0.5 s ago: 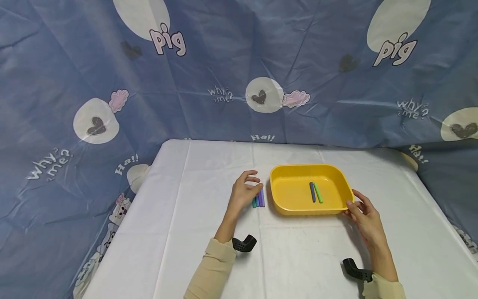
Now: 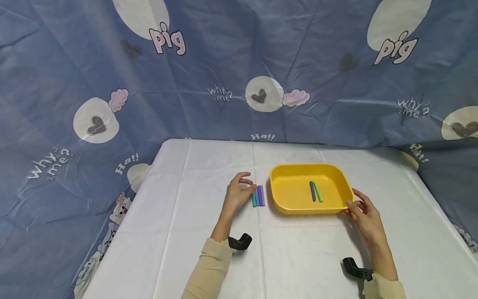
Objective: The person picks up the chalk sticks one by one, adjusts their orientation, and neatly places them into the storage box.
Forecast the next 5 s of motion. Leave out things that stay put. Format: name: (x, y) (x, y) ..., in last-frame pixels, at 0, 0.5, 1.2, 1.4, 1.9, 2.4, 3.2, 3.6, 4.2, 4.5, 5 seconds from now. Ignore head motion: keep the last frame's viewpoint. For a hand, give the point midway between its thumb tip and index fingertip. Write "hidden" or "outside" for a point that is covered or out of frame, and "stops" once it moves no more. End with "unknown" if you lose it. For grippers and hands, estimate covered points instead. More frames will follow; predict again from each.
teal chalk stick: (253, 198) (253, 198) (253, 196) (253, 196) (252, 194) (254, 185) (270, 180) (275, 179) (287, 177) (292, 178) (300, 181)
left hand: (248, 180) (246, 183) (249, 190) (249, 190) (249, 187) (249, 179) (264, 172) (269, 171) (281, 169) (287, 170) (295, 174)

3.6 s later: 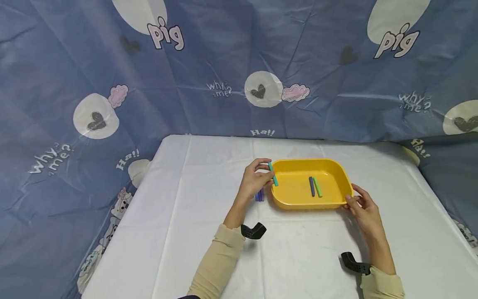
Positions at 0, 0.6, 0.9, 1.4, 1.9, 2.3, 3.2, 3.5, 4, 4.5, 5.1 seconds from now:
teal chalk stick: (273, 174) (285, 173) (290, 173) (299, 177) (302, 181) (305, 183) (307, 185) stops
left hand: (268, 167) (280, 165) (286, 166) (294, 169) (298, 174) (301, 176) (302, 178) (302, 178) (303, 179) (303, 177) (301, 171)

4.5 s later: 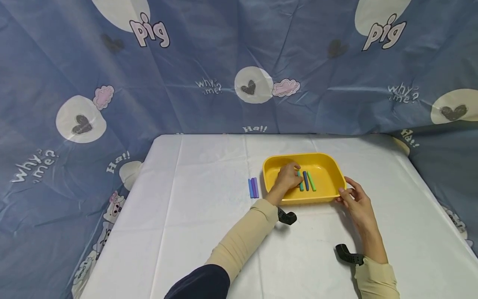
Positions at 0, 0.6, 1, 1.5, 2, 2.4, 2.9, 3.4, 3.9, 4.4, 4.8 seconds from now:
left hand: (296, 173) (294, 167) (289, 162) (282, 159) (281, 160) (276, 162) (272, 163) (265, 163) (259, 164) (251, 165) (245, 169)

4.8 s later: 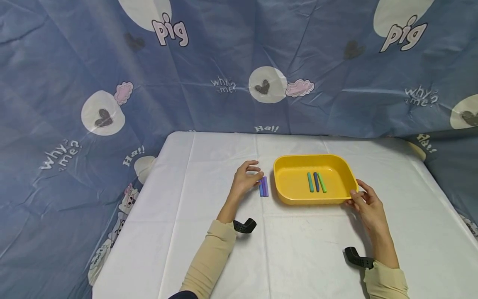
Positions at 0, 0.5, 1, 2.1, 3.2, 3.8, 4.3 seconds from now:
light blue chalk stick: (261, 188) (261, 188) (260, 185) (259, 182) (267, 171) (271, 168) (273, 165)
left hand: (256, 168) (255, 174) (256, 179) (255, 178) (260, 165) (266, 163) (267, 159)

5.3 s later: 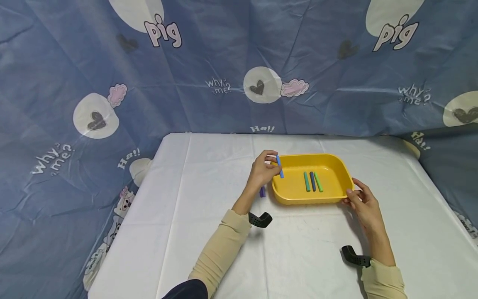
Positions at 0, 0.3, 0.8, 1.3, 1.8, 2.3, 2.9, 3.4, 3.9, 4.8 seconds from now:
light blue chalk stick: (280, 167) (282, 168) (285, 168) (289, 169) (292, 170) (296, 171) (300, 173) (301, 175) (302, 176) (303, 179)
left hand: (274, 161) (276, 161) (279, 162) (283, 162) (286, 164) (290, 165) (294, 167) (296, 169) (296, 169) (298, 173)

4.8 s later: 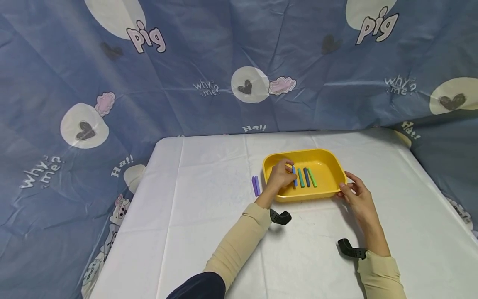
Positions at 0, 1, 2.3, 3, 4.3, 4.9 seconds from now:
left hand: (290, 170) (290, 171) (288, 165) (283, 162) (269, 161) (264, 161)

